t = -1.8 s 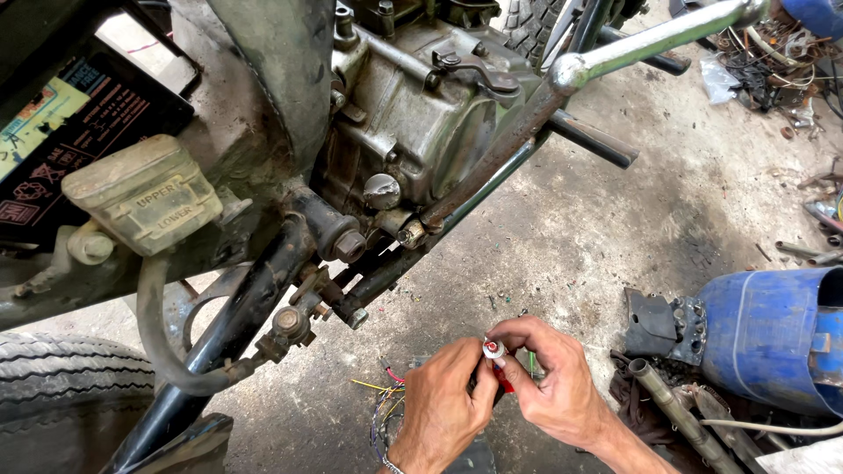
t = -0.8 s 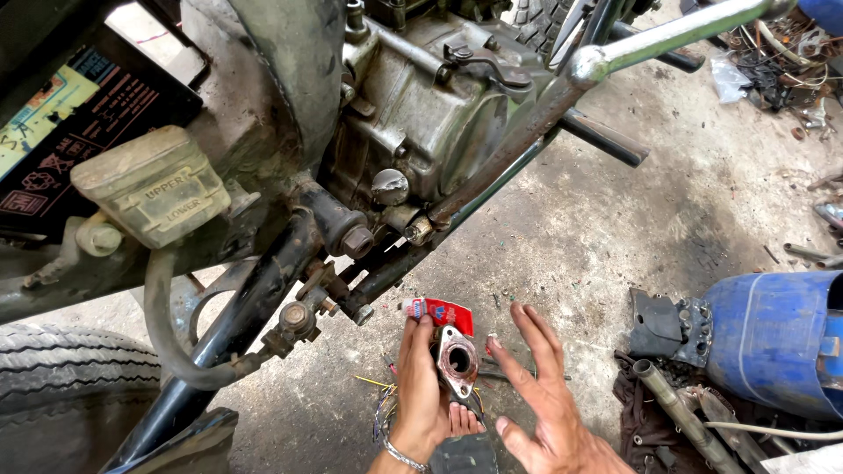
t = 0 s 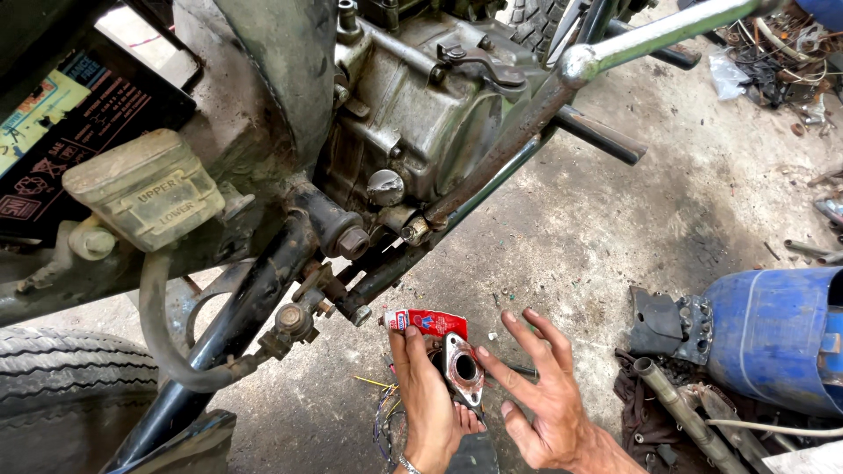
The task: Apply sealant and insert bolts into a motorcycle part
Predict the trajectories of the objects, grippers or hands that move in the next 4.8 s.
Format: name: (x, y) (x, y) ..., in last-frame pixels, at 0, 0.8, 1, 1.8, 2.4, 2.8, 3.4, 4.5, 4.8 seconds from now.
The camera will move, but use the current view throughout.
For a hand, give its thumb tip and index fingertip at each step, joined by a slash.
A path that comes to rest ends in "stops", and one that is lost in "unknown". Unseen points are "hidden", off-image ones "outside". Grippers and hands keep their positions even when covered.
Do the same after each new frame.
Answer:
red sealant tube: (428, 323) (437, 321) (429, 320) (409, 324) (399, 331) (407, 334) (404, 332) (418, 324) (419, 323)
black intake manifold with oval metal flange: (461, 369) (462, 369) (460, 364) (448, 357) (436, 353) (436, 354) (447, 356) (453, 360) (455, 361)
left hand: (406, 332)/(428, 330) (416, 331)/(436, 333) (409, 331)/(429, 325) (387, 338)/(402, 330) (380, 346)/(393, 346) (387, 348)/(401, 349) (386, 347)/(399, 344) (398, 335)/(411, 330) (399, 335)/(417, 338)
right hand: (506, 402)/(483, 353) (514, 410)/(482, 363) (515, 420)/(476, 379) (507, 426)/(469, 370) (488, 435)/(456, 364) (483, 435)/(451, 363) (482, 407)/(460, 339) (492, 393)/(460, 342) (498, 406)/(457, 363)

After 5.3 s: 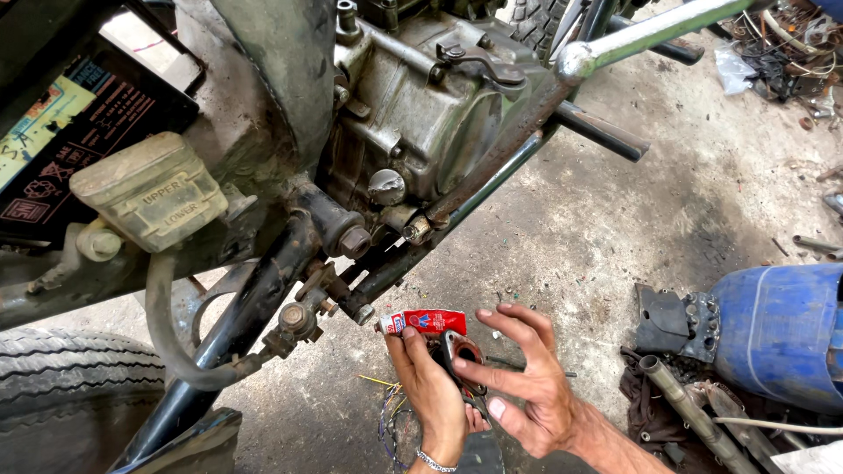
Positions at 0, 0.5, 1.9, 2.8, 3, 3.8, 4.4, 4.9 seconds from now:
right hand: (499, 405)/(456, 366) (512, 408)/(469, 380) (533, 398)/(490, 361) (492, 415)/(463, 352) (499, 402)/(467, 345) (697, 325)/(594, 289) (552, 292)/(557, 239) (498, 285)/(474, 270)

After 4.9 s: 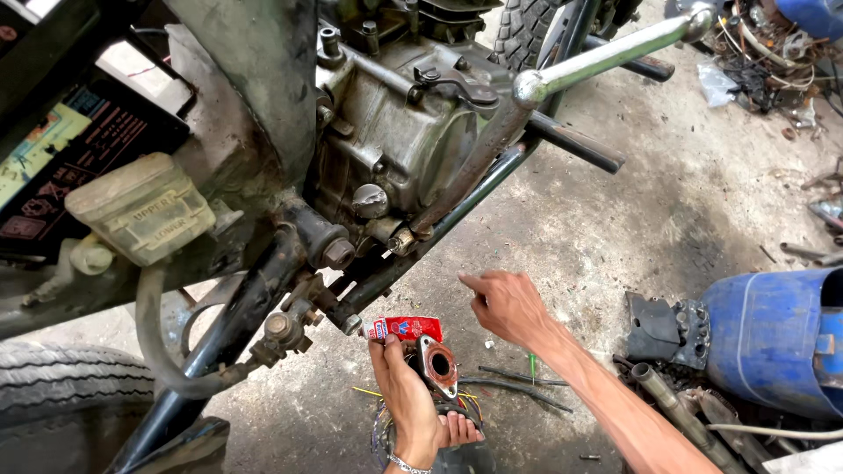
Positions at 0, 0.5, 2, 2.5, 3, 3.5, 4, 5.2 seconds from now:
red sealant tube: (403, 328) (426, 327) (482, 368) (483, 370) (487, 372) (482, 369) (480, 366) (429, 330)
black intake manifold with oval metal flange: (437, 365) (453, 376) (468, 384) (470, 387) (473, 389) (470, 388) (468, 387) (451, 374)
left hand: (387, 342)/(406, 345) (406, 337)/(418, 319) (471, 355)/(469, 360) (468, 355)/(472, 356) (473, 361)/(471, 367) (470, 358)/(468, 364) (469, 357)/(463, 363) (409, 338)/(401, 338)
right hand: (486, 293)/(462, 279) (469, 368)/(471, 303) (482, 352)/(462, 343) (482, 353)/(462, 342) (483, 355)/(478, 329) (485, 359)/(461, 340) (493, 360)/(464, 342) (488, 417)/(469, 348)

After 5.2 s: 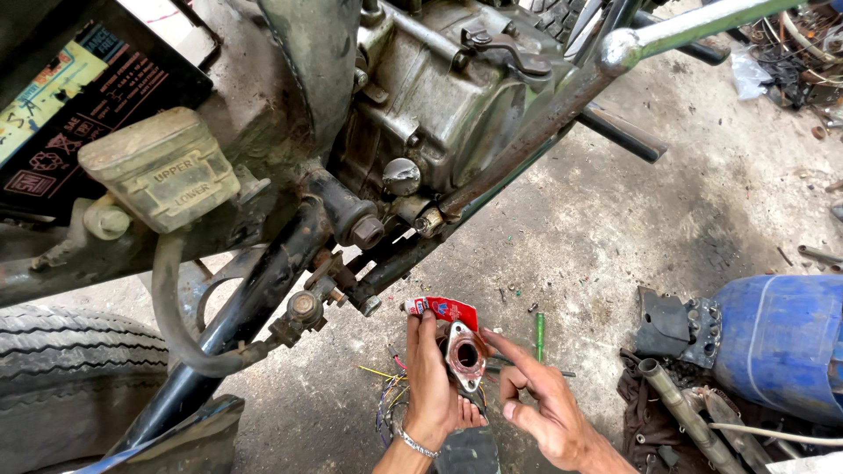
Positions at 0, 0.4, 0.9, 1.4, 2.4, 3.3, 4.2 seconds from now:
red sealant tube: (443, 311) (440, 314) (441, 315) (442, 314) (452, 312) (443, 313) (412, 314)
black intake manifold with oval metal flange: (464, 355) (469, 357) (467, 358) (468, 358) (471, 362) (467, 358) (447, 347)
left hand: (424, 317)/(412, 317) (417, 321)/(421, 309) (418, 323)/(435, 330) (420, 322)/(438, 337) (432, 319)/(448, 337) (423, 321)/(441, 328) (389, 323)/(398, 312)
right hand: (506, 402)/(487, 330) (498, 407)/(477, 334) (502, 414)/(468, 342) (506, 408)/(475, 368) (521, 389)/(489, 349) (512, 383)/(483, 345) (489, 406)/(469, 353)

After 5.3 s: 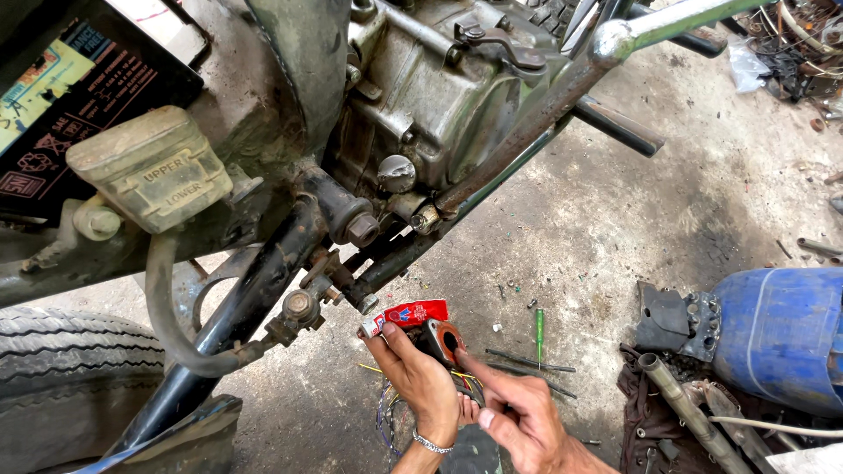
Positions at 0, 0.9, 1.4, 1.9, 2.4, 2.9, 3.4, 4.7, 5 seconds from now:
red sealant tube: (406, 315) (405, 315) (412, 312) (424, 312) (429, 311) (431, 309) (430, 310) (415, 312) (415, 312)
black intake manifold with oval metal flange: (444, 344) (443, 344) (448, 346) (455, 349) (459, 351) (465, 353) (463, 354) (452, 347) (452, 347)
left hand: (386, 328)/(388, 320) (384, 328)/(402, 333) (392, 324)/(402, 315) (400, 322)/(419, 331) (408, 319)/(428, 326) (411, 321)/(432, 326) (412, 322)/(430, 312) (396, 324)/(414, 325) (395, 325)/(415, 327)
right hand: (482, 413)/(463, 353) (489, 391)/(467, 341) (505, 397)/(474, 345) (503, 391)/(461, 347) (497, 387)/(459, 340) (510, 381)/(470, 332) (512, 377)/(477, 329) (498, 412)/(472, 351) (497, 414)/(471, 356)

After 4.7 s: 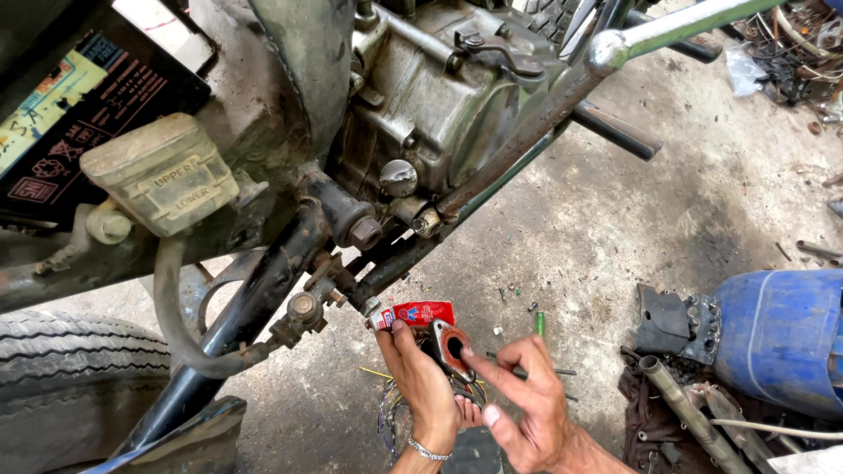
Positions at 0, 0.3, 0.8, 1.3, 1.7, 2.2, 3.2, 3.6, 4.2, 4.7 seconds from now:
red sealant tube: (414, 315) (414, 315) (417, 316) (419, 317) (421, 312) (425, 315) (429, 314) (429, 313) (438, 313) (450, 312)
black intake manifold with oval metal flange: (450, 349) (450, 349) (452, 351) (454, 353) (454, 347) (456, 348) (460, 349) (461, 350) (470, 360) (464, 348)
left hand: (394, 327)/(413, 328) (394, 327)/(413, 330) (396, 328)/(416, 340) (400, 330)/(396, 322) (401, 326)/(417, 320) (405, 325)/(395, 329) (409, 324)/(404, 321) (407, 323)/(398, 327) (412, 325)/(427, 317) (426, 326)/(439, 324)
right hand: (495, 413)/(470, 352) (494, 415)/(468, 358) (500, 407)/(468, 360) (555, 355)/(498, 345) (656, 302)/(644, 211) outside outside outside (521, 361)/(557, 248) (475, 374)/(540, 279)

